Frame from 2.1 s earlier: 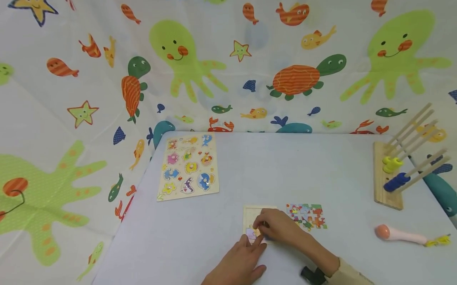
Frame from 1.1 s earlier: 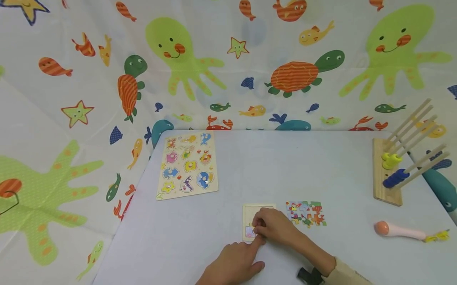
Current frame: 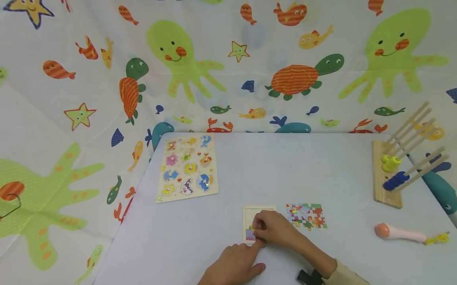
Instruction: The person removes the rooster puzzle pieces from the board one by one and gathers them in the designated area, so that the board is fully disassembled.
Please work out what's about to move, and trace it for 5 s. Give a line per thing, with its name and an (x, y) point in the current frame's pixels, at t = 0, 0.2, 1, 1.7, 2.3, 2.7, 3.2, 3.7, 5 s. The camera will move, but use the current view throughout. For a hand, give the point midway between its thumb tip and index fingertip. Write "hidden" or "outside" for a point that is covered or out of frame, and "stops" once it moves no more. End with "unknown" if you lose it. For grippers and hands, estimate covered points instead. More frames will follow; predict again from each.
purple and green puzzle piece: (250, 234) (250, 235) (294, 234) stops
right hand: (251, 233) (251, 234) (297, 234) (298, 236) (298, 236) (297, 234) (268, 232) (263, 233) (261, 233)

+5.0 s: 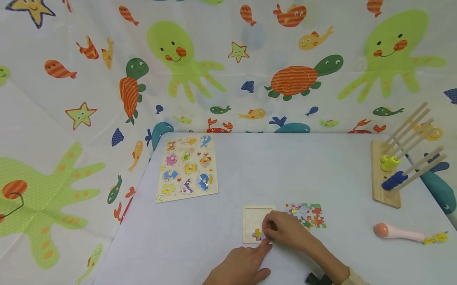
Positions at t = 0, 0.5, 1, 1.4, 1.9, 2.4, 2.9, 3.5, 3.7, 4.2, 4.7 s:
yellow and lilac puzzle piece: (258, 234) (258, 235) (286, 225) (308, 234) (307, 235) (308, 234) (308, 234) (307, 235) (307, 235) hidden hidden
right hand: (261, 232) (261, 234) (290, 226) (311, 234) (311, 235) (313, 234) (312, 235) (310, 236) (310, 235) (294, 229) (271, 234)

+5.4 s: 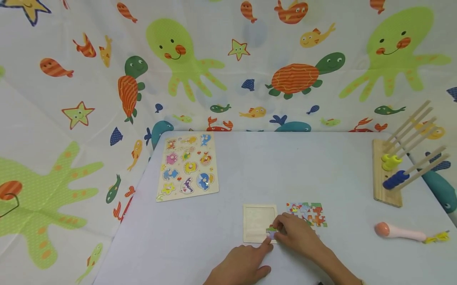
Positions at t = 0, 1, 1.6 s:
green and lavender puzzle piece: (271, 233) (318, 212) (326, 234)
right hand: (272, 233) (317, 218) (327, 234)

